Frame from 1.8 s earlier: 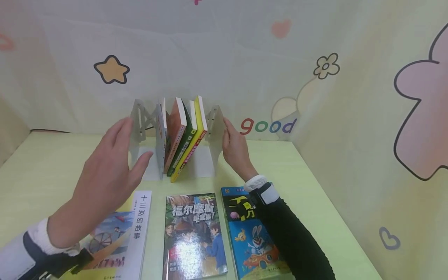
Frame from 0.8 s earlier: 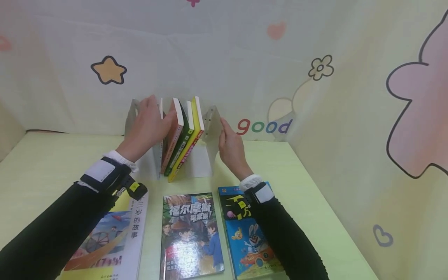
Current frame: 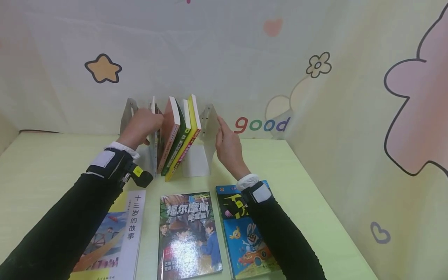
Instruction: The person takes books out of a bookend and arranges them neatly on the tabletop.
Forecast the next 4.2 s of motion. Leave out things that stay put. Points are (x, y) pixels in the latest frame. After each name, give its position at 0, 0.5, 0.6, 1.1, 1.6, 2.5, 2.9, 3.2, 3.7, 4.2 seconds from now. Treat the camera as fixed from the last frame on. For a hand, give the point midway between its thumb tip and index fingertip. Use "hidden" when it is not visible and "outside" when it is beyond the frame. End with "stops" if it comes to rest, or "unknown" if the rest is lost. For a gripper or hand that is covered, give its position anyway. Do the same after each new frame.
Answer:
light blue cartoon book with red title banner: (154, 136) (151, 138) (150, 139) (147, 144) (137, 161) (117, 181) (104, 187) (104, 194) (116, 203) (128, 211)
right hand: (221, 124) (221, 124) (220, 124) (220, 124) (220, 124) (220, 125) (220, 124) (220, 124) (221, 126) (225, 140)

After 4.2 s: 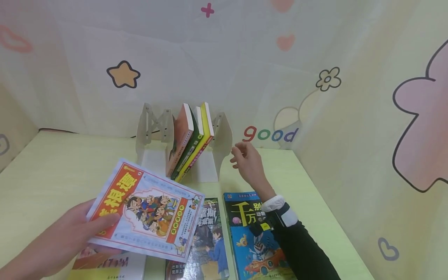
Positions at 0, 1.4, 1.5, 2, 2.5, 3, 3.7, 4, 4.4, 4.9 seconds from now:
light blue cartoon book with red title banner: (147, 211) (181, 219) (182, 220) (181, 224) (182, 224) (198, 216) (235, 197) (244, 191) (249, 189) (246, 197)
left hand: (131, 202) (169, 203) (170, 204) (170, 206) (164, 202) (154, 192) (139, 148) (140, 133) (146, 123) (149, 123)
right hand: (235, 147) (198, 189) (197, 191) (191, 206) (193, 207) (211, 192) (246, 176) (256, 172) (261, 172) (259, 179)

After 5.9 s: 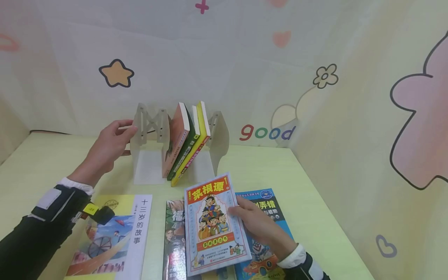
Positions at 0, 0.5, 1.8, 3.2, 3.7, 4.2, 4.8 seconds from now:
light blue cartoon book with red title banner: (215, 222) (204, 228) (193, 240) stops
right hand: (228, 197) (218, 203) (212, 223) (226, 120) (211, 112) (202, 123) (203, 126)

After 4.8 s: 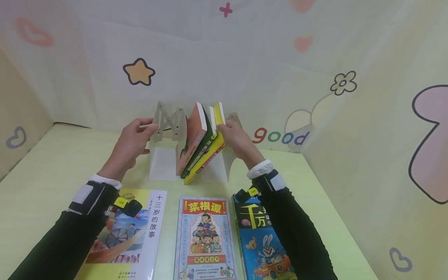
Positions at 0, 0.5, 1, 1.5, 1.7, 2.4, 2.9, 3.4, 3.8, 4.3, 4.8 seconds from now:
yellow English reading workbook: (211, 145) (213, 148) (217, 151) (219, 155) (220, 158) (235, 168) (250, 171) (250, 186) (242, 194) (228, 194) (218, 188)
right hand: (219, 126) (221, 133) (226, 146) (232, 155) (236, 158) (260, 168) (278, 172) (281, 182) (274, 186) (260, 183) (251, 177)

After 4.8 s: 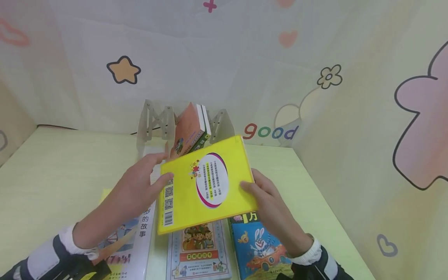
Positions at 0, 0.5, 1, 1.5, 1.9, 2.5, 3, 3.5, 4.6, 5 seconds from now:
yellow English reading workbook: (207, 184) (199, 177) (194, 177) (189, 175) (187, 169) (190, 151) (179, 157) (170, 163) (183, 193) (189, 197)
left hand: (178, 163) (201, 191) (203, 195) (195, 188) (190, 178) (185, 166) (174, 158) (165, 155) (169, 173) (175, 179)
right hand: (240, 172) (231, 168) (225, 165) (221, 161) (220, 149) (206, 147) (204, 153) (210, 159) (223, 165) (215, 174)

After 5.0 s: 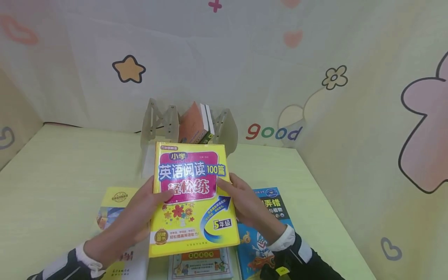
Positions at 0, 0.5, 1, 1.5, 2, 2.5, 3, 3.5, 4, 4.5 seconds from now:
yellow English reading workbook: (193, 197) (197, 202) (208, 203) (229, 203) (253, 202) (269, 209) (277, 216) (272, 224) (270, 226) (267, 231)
left hand: (179, 178) (184, 182) (186, 187) (170, 169) (142, 142) (146, 126) (151, 119) stops
right hand: (218, 174) (218, 183) (227, 184) (246, 183) (270, 183) (284, 188) (291, 195) (287, 200) (283, 202) (280, 211)

